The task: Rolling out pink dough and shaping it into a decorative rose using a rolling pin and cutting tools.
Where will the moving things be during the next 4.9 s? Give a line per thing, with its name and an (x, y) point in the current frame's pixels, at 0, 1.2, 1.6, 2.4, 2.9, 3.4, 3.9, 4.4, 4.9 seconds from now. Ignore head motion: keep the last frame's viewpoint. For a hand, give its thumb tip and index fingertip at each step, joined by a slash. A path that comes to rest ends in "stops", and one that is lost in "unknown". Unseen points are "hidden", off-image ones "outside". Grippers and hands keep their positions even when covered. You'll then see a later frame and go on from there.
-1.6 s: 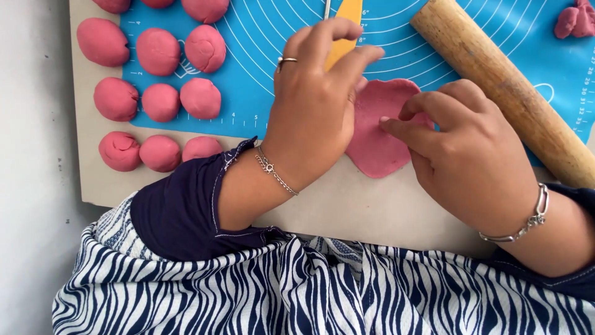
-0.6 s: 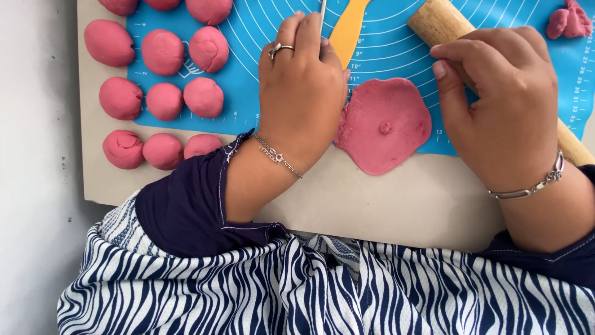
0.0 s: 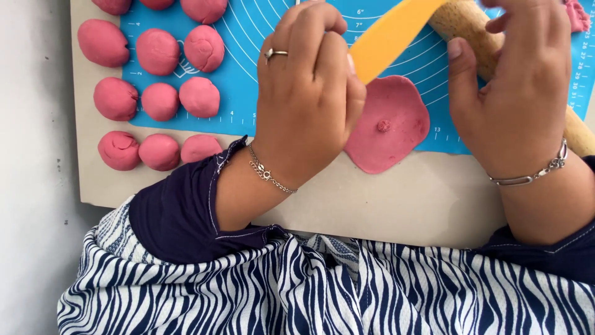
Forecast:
yellow plastic dough scraper: (398, 33) (515, 120) (477, 124) (471, 115) (474, 110) (527, 125) (467, 117) (525, 88) (471, 73)
left hand: (338, 65)/(336, 57) (371, 100)/(368, 123) (379, 103)/(374, 120) (373, 109)/(371, 125) (376, 107)/(375, 123) (375, 108)/(376, 122) (373, 108)/(369, 123) (379, 110)/(372, 122) (390, 133)/(362, 83)
right hand: (466, 40)/(488, 8) (549, 124)/(506, 134) (457, 123)/(469, 140) (421, 114)/(474, 133) (423, 113)/(486, 127) (474, 118)/(508, 139) (418, 115)/(438, 138) (495, 108)/(505, 113) (426, 79)/(464, 68)

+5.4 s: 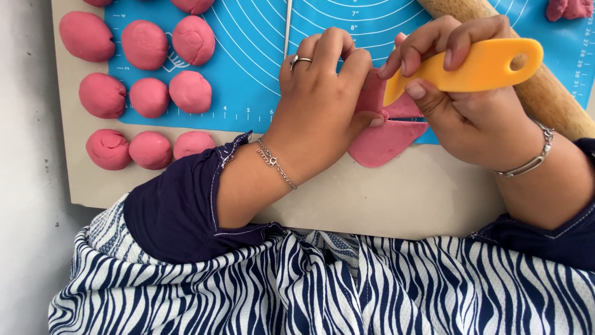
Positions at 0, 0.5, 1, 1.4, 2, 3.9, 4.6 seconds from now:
yellow plastic dough scraper: (460, 71) (458, 73) (442, 74) (436, 51) (484, 29) (315, 117) (441, 127)
left hand: (382, 125)/(359, 75) (381, 125)/(358, 76) (388, 122)/(359, 74) (384, 126)/(358, 72) (346, 100)/(343, 61) (297, 112)/(266, 14) (295, 10)/(273, 39)
right hand: (410, 79)/(443, 68) (411, 83)/(442, 72) (399, 77)/(429, 67) (404, 45)/(427, 38) (451, 31)/(432, 22) (328, 107)/(314, 117) (494, 156)/(452, 117)

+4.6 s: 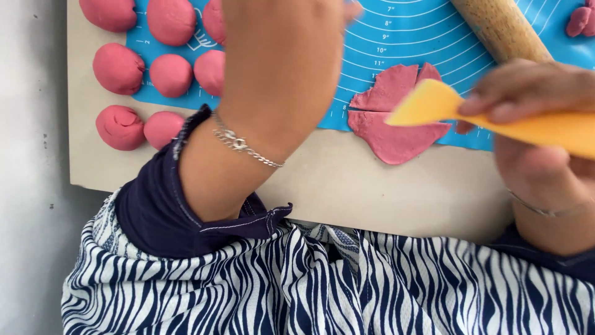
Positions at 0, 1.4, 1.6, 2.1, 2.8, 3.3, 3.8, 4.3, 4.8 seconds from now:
yellow plastic dough scraper: (497, 119) (453, 162) (451, 169) (433, 222) (468, 191) (475, 185) stops
flattened pink dough piece: (398, 126) (398, 126) (398, 126) (398, 126) (398, 126) (398, 126) (411, 117) (418, 121) (419, 117)
left hand: outside/(320, 19) (408, 120)/(411, 119) (407, 122)/(411, 118) (410, 122)/(407, 117) (354, 66)/(374, 65) (339, 75)/(362, 69) (368, 93)/(370, 86) (395, 113)/(379, 119) (400, 108)/(397, 102)
right hand: (546, 151)/(496, 113) (425, 186)/(446, 156) (424, 200)/(441, 162) (420, 253)/(428, 220) (436, 207)/(456, 183) (450, 82)/(433, 49) (431, 72)/(415, 88) (432, 108)/(420, 99) (413, 117)/(415, 87)

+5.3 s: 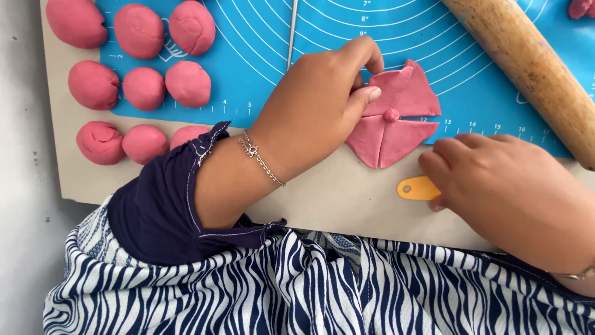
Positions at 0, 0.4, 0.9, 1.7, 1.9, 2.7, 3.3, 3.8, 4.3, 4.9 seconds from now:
yellow plastic dough scraper: (423, 188) (440, 175) (449, 116) (435, 112) (432, 113) (414, 123) (434, 115) (475, 117) (473, 130) (452, 72)
flattened pink dough piece: (392, 114) (388, 115) (381, 113) (377, 113) (377, 113) (374, 126) (376, 121) (380, 119) (388, 118) (404, 119)
left hand: (371, 90)/(372, 78) (365, 93)/(373, 71) (363, 92)/(370, 68) (362, 91)/(367, 69) (363, 91)/(367, 69) (359, 89)/(366, 68) (362, 89)/(369, 68) (367, 88)/(382, 61) (390, 101)/(389, 82) (398, 113)/(398, 113)
right hand: (435, 211)/(443, 180) (448, 182)/(438, 173) (466, 112)/(483, 104) (449, 109)/(460, 96) (446, 110)/(454, 99) (414, 115)/(431, 112) (443, 105)/(457, 112) (523, 119)/(518, 121) (462, 128)/(463, 121) (421, 98)/(422, 98)

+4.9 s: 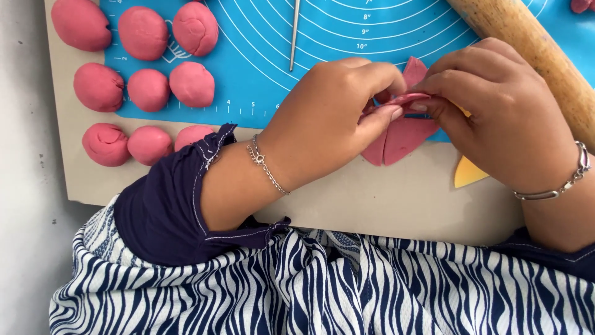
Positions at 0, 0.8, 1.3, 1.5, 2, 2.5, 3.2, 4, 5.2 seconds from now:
left hand: (397, 109)/(397, 109) (376, 120)/(384, 111) (379, 116)/(384, 109) (378, 113)/(383, 111) (374, 107)/(374, 113) (396, 112)/(372, 105) (375, 111)/(382, 108) (376, 101)/(394, 97) (386, 101)/(381, 109)
right hand: (420, 95)/(421, 95) (400, 99)/(418, 101) (443, 108)/(408, 104) (427, 109)/(409, 107) (395, 103)/(407, 95) (413, 129)/(398, 100) (409, 88)/(429, 91) (395, 105)/(398, 93) (402, 94)/(406, 96)

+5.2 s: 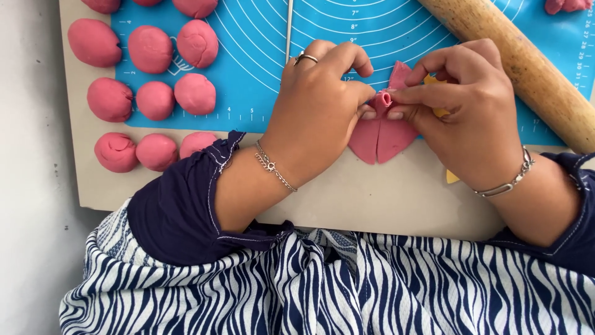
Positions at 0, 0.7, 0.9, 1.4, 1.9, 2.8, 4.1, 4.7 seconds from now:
left hand: (374, 103)/(370, 110) (368, 110)/(376, 108) (377, 102)/(378, 106) (370, 107)/(371, 110) (382, 100)/(373, 112) (364, 110)/(375, 99) (365, 115)/(369, 103) (351, 132)/(342, 116)
right hand: (389, 96)/(393, 98) (403, 84)/(392, 100) (398, 83)/(391, 98) (396, 86)/(387, 100) (422, 111)/(386, 105) (470, 75)/(426, 58) (414, 52)/(398, 51) (403, 150)/(428, 125)

